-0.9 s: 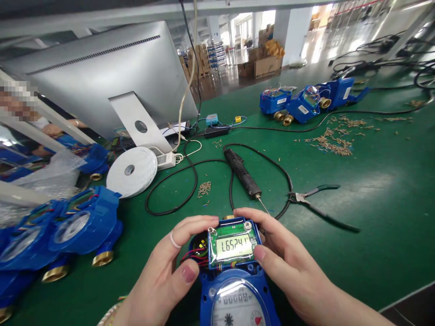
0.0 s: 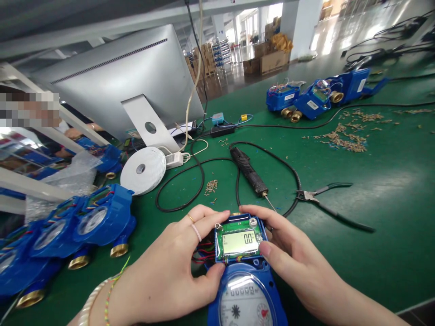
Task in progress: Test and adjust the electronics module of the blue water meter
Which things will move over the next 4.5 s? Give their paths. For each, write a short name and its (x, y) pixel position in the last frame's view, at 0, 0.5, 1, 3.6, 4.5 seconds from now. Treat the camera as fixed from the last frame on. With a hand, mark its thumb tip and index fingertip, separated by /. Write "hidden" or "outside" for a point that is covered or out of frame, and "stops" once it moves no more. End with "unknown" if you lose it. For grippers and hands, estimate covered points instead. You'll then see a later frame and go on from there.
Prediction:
blue water meter with open LCD module: (243, 270) (242, 272) (241, 274) (253, 245) (238, 271)
left hand: (215, 259)/(233, 214) (216, 259)/(230, 215) (222, 266)/(230, 213) (247, 255)/(262, 238) (201, 259)/(206, 214)
right hand: (255, 240)/(245, 210) (253, 241)/(243, 211) (256, 240)/(244, 211) (272, 233)/(255, 206) (248, 238)/(239, 209)

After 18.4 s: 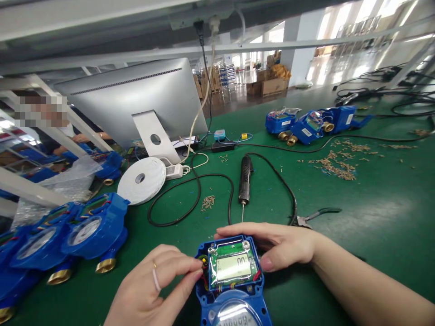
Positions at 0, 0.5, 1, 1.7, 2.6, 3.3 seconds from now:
left hand: (194, 272)/(200, 266) (198, 272)/(199, 277) (182, 290)/(205, 277) (196, 275)/(198, 295) (191, 279)/(193, 293) (198, 277)/(194, 281)
right hand: (266, 274)/(222, 232) (255, 284)/(219, 239) (261, 265)/(221, 236) (270, 284)/(221, 238) (259, 276)/(222, 239) (259, 278)/(221, 241)

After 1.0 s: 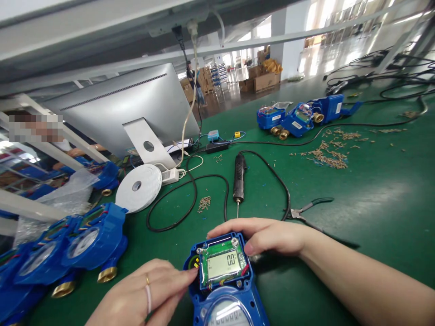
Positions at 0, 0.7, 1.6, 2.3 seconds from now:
left hand: (176, 291)/(197, 276) (190, 275)/(192, 295) (185, 279)/(186, 293) (191, 277)/(187, 281)
right hand: (248, 260)/(211, 236) (256, 278)/(210, 237) (246, 270)/(212, 238) (246, 273)/(212, 240)

